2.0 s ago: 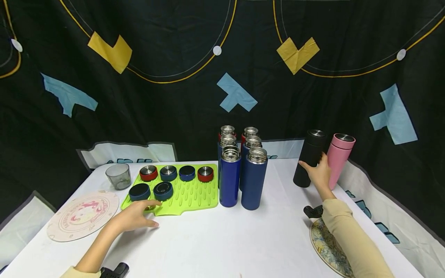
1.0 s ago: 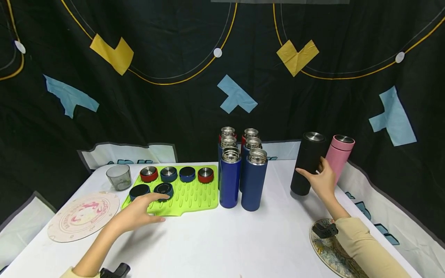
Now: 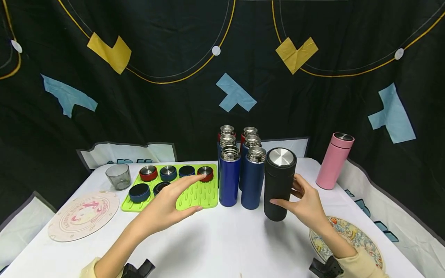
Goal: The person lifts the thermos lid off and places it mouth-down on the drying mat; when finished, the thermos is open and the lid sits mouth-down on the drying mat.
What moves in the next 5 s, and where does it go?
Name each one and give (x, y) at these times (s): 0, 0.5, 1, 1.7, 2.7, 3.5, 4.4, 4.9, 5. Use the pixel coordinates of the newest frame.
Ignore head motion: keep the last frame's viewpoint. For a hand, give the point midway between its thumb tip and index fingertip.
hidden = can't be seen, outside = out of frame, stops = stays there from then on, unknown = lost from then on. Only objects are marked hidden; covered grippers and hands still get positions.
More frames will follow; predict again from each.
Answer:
black thermos body: (278, 194) (248, 202) (238, 194) (247, 199) (252, 197) stops
black thermos lid with steel top: (281, 161) (236, 178) (211, 176) (213, 186) (215, 187) (214, 184) (216, 186) stops
left hand: (199, 191) (218, 180) (211, 177) (214, 188) (217, 188) (216, 184) (218, 185) (218, 189) (216, 190)
right hand: (270, 186) (239, 197) (225, 192) (231, 195) (235, 196) stops

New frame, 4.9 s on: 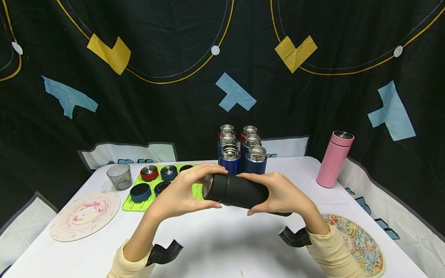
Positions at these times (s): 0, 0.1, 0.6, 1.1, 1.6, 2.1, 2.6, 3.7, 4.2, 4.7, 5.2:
black thermos body: (252, 195) (254, 195) (253, 188) (255, 194) (252, 187) (254, 193) (253, 187) (253, 187) (254, 188) (255, 179) (281, 163)
black thermos lid with steel top: (215, 188) (216, 189) (217, 180) (217, 188) (216, 179) (216, 189) (216, 180) (216, 180) (216, 182) (207, 173) (197, 169)
left hand: (218, 188) (216, 189) (212, 179) (214, 188) (213, 178) (215, 189) (214, 181) (214, 180) (214, 183) (206, 173) (195, 170)
right hand: (237, 195) (238, 195) (239, 189) (239, 193) (239, 187) (239, 193) (240, 188) (240, 188) (240, 189) (248, 182) (272, 163)

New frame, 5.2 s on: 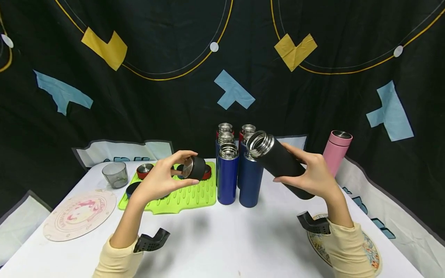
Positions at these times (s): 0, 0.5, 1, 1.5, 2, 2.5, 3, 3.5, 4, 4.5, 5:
black thermos body: (280, 163) (289, 150) (281, 152) (277, 153) (273, 153) stops
black thermos lid with steel top: (195, 168) (189, 175) (186, 184) (186, 186) stops
left hand: (192, 169) (189, 175) (186, 184) (185, 186) (184, 186) (181, 186) (171, 197) (159, 206) (155, 214) stops
right hand: (271, 163) (281, 145) (276, 147) (273, 145) (268, 147) (266, 150) (272, 153) (291, 156) (322, 157) (337, 153) (333, 153)

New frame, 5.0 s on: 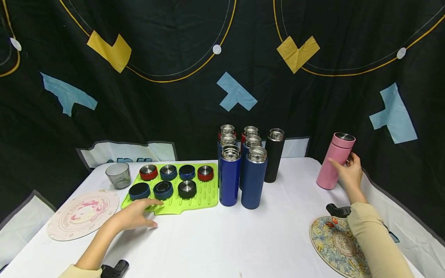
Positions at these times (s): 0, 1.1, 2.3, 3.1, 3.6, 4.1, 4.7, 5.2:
pink thermos body: (333, 165) (332, 169) (294, 196) (243, 204) (241, 201) (245, 201) (243, 197) (250, 203)
pink thermos lid with steel top: (343, 140) (338, 143) (296, 161) (231, 175) (214, 184) (214, 183) (210, 180) (215, 192)
left hand: (158, 214) (157, 211) (199, 196) (225, 178) (213, 184) (212, 184) (211, 179) (215, 194)
right hand: (336, 155) (329, 158) (288, 182) (233, 193) (224, 196) (226, 194) (224, 194) (230, 200)

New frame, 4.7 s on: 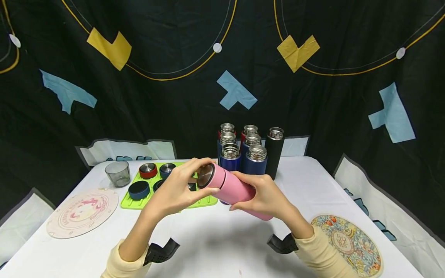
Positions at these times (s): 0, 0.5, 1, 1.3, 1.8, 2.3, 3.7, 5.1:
pink thermos body: (243, 195) (251, 201) (249, 195) (254, 198) (250, 195) (252, 196) (253, 197) (248, 191)
pink thermos lid with steel top: (211, 178) (215, 190) (216, 182) (219, 187) (217, 184) (218, 186) (218, 188) (216, 182)
left hand: (212, 177) (216, 192) (217, 182) (219, 188) (218, 185) (219, 186) (218, 189) (216, 181)
right hand: (224, 193) (230, 199) (230, 193) (234, 195) (232, 194) (233, 194) (234, 195) (234, 191)

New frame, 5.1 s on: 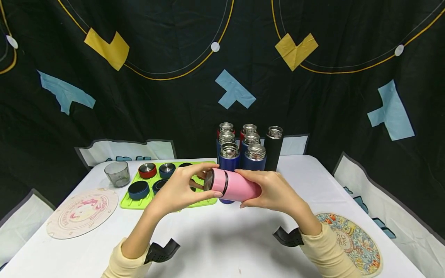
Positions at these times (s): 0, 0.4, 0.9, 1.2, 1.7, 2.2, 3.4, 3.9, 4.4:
pink thermos body: (247, 190) (253, 195) (250, 191) (249, 185) (261, 183) (276, 180) (282, 167) (277, 171) (275, 173)
pink thermos lid with steel top: (215, 181) (217, 188) (216, 183) (212, 177) (207, 177) (202, 177) (207, 183) stops
left hand: (214, 181) (215, 189) (214, 182) (210, 175) (205, 176) (201, 177) (206, 183) stops
right hand: (233, 191) (234, 193) (235, 191) (238, 187) (249, 180) (266, 172) (280, 158) (274, 163) (272, 165)

